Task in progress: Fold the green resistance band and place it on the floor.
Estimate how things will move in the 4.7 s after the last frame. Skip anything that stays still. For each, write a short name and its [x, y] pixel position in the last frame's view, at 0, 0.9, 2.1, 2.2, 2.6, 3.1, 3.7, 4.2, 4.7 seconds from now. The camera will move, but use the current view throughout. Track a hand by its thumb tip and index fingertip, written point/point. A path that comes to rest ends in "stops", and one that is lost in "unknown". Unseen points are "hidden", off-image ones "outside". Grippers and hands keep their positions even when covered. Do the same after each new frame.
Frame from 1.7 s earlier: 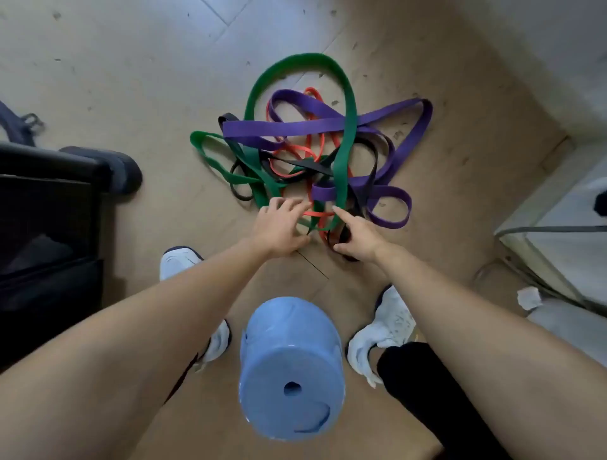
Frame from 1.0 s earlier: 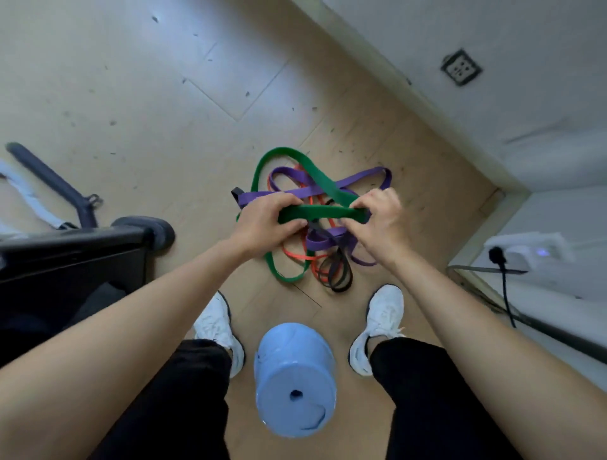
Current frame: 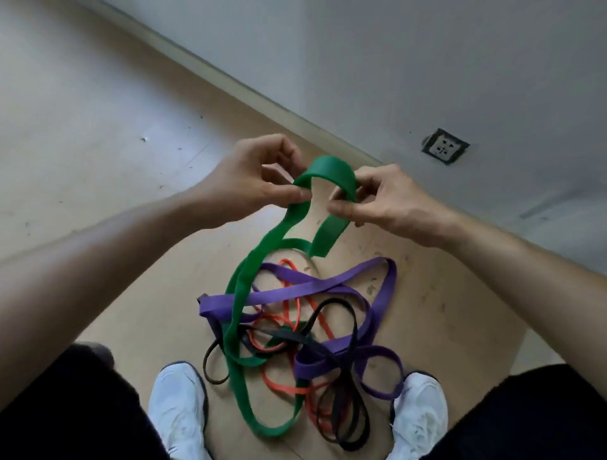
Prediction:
green resistance band: [280, 232] [371, 184] [322, 222] [316, 220] [322, 241] [366, 186] [332, 136] [320, 216] [412, 183]
left hand: [306, 196]/[300, 174] [398, 222]/[396, 186] unknown
right hand: [324, 206]/[330, 201] [508, 94]/[504, 97] unknown

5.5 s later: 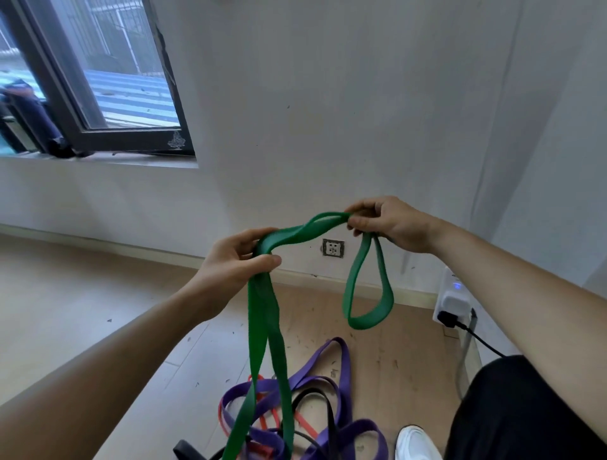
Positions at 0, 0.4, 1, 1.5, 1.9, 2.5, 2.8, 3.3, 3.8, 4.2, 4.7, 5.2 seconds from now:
green resistance band: [275, 242] [268, 281] [283, 260] [278, 259] [253, 277] [297, 210] [302, 203] [280, 206] [279, 227] [304, 199] [295, 220] [319, 187]
left hand: [281, 260]/[280, 233] [285, 257]/[288, 226] [267, 273]/[280, 258] [291, 274]/[292, 250] [273, 247]/[277, 225] [282, 286]/[283, 272] [252, 229]/[257, 221] [284, 217]/[289, 209] [274, 245]/[278, 241] [265, 259]/[272, 249] [282, 241]/[287, 228] [281, 300]/[292, 287]
right hand: [350, 223]/[344, 218] [292, 254]/[282, 240] [305, 227]/[298, 220] [330, 278]/[319, 268] [284, 257]/[277, 244] [335, 163]/[328, 165] [348, 207]/[346, 202] [301, 242]/[296, 230] [279, 238]/[275, 231] [312, 210]/[307, 206] [291, 229]/[289, 224] [324, 184]/[324, 186]

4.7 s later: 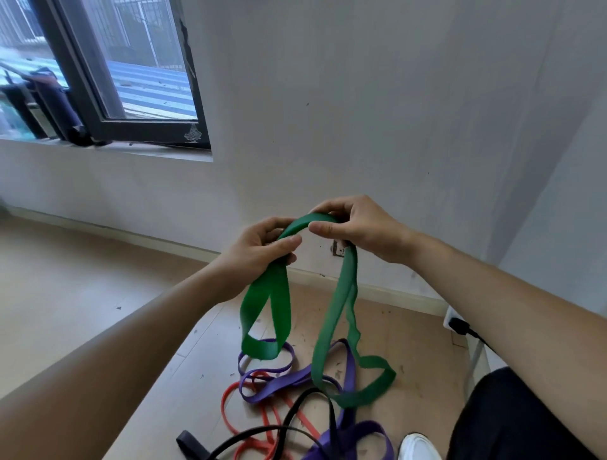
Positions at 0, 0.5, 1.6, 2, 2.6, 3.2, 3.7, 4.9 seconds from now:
green resistance band: [313, 219] [338, 186] [352, 225] [345, 290] [305, 248] [296, 225] [290, 220] [295, 289]
left hand: [299, 239]/[304, 226] [293, 298]/[304, 286] [249, 275]/[249, 262] [271, 271]/[271, 257] [303, 258]/[304, 251] [254, 243]/[253, 239] [292, 238]/[288, 221] [309, 251]/[304, 224]
right hand: [309, 227]/[306, 222] [344, 184]/[343, 186] [366, 218]/[368, 223] [325, 240]/[322, 230] [317, 277]/[310, 262] [329, 260]/[328, 249] [291, 235]/[292, 200] [295, 209]/[289, 193]

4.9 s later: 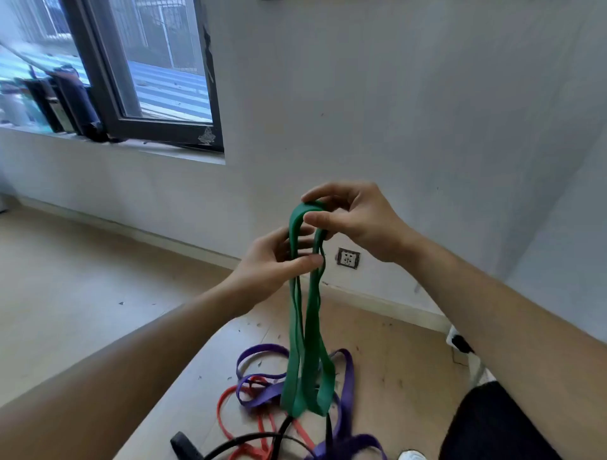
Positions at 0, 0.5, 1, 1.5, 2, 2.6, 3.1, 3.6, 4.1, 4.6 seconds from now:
green resistance band: [305, 294] [310, 261] [288, 247] [280, 292] [307, 264] [307, 259] [305, 234] [300, 251] [305, 237] [308, 270]
left hand: [321, 258]/[317, 231] [333, 275]/[328, 258] [304, 257]/[300, 250] [314, 275]/[312, 262] [313, 290]/[312, 266] [328, 283]/[325, 258] [312, 249]/[310, 233] [309, 265]/[309, 242] [304, 263]/[303, 250] [310, 250]/[310, 230]
right hand: [310, 216]/[305, 200] [353, 178]/[344, 168] [375, 228]/[361, 213] [313, 285]/[308, 266] [335, 256]/[330, 243] [328, 230]/[323, 223] [368, 235]/[360, 231] [309, 273]/[301, 253] [329, 234]/[320, 225] [317, 254]/[308, 237]

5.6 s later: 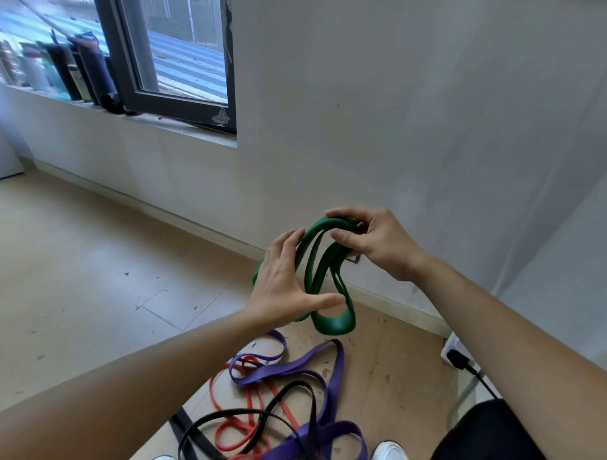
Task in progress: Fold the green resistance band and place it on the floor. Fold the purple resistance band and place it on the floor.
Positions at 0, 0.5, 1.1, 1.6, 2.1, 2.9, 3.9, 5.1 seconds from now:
green resistance band: [322, 266] [331, 263] [317, 270] [324, 282] [324, 293] [325, 303] stops
purple resistance band: [296, 368] [296, 368] [296, 368] [296, 368] [296, 368] [298, 371] [293, 328] [282, 315]
left hand: [342, 298]/[307, 228] [326, 289]/[311, 247] [304, 282]/[306, 272] [315, 289]/[317, 284] [320, 306]/[319, 290] [265, 386]/[262, 366] [265, 315]/[276, 311] [302, 241]/[309, 241]
right hand: [334, 233]/[328, 214] [358, 224]/[352, 213] [347, 267]/[345, 259] [348, 295]/[348, 289] [348, 308]/[351, 300] [330, 363]/[335, 344] [287, 290]/[286, 290] [308, 231]/[304, 210]

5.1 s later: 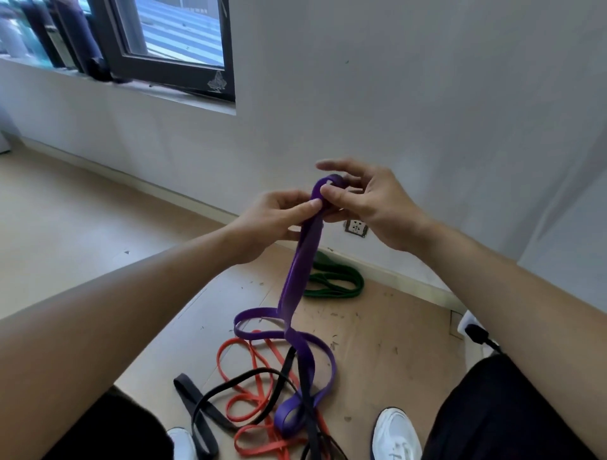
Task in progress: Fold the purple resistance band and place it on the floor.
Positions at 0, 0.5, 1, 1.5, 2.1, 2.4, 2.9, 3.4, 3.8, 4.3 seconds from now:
purple resistance band: [296, 285] [330, 278] [311, 264] [294, 274] [317, 272] [308, 239] [296, 215] [313, 232] [346, 189] [306, 150]
left hand: [318, 204]/[324, 206] [341, 250]/[355, 244] [328, 233]/[329, 225] [332, 224]/[336, 207] [337, 241]/[343, 227] [328, 225]/[325, 209] [318, 167]/[322, 149] [330, 207]/[332, 180] [343, 244]/[346, 222] [312, 167]/[311, 145]
right hand: [324, 193]/[319, 170] [385, 163]/[377, 156] [414, 192]/[408, 180] [335, 231]/[328, 198] [379, 168]/[374, 159] [443, 120]/[431, 116] [375, 214]/[367, 201] [343, 185]/[335, 175] [407, 130]/[400, 120] [400, 200]/[394, 185]

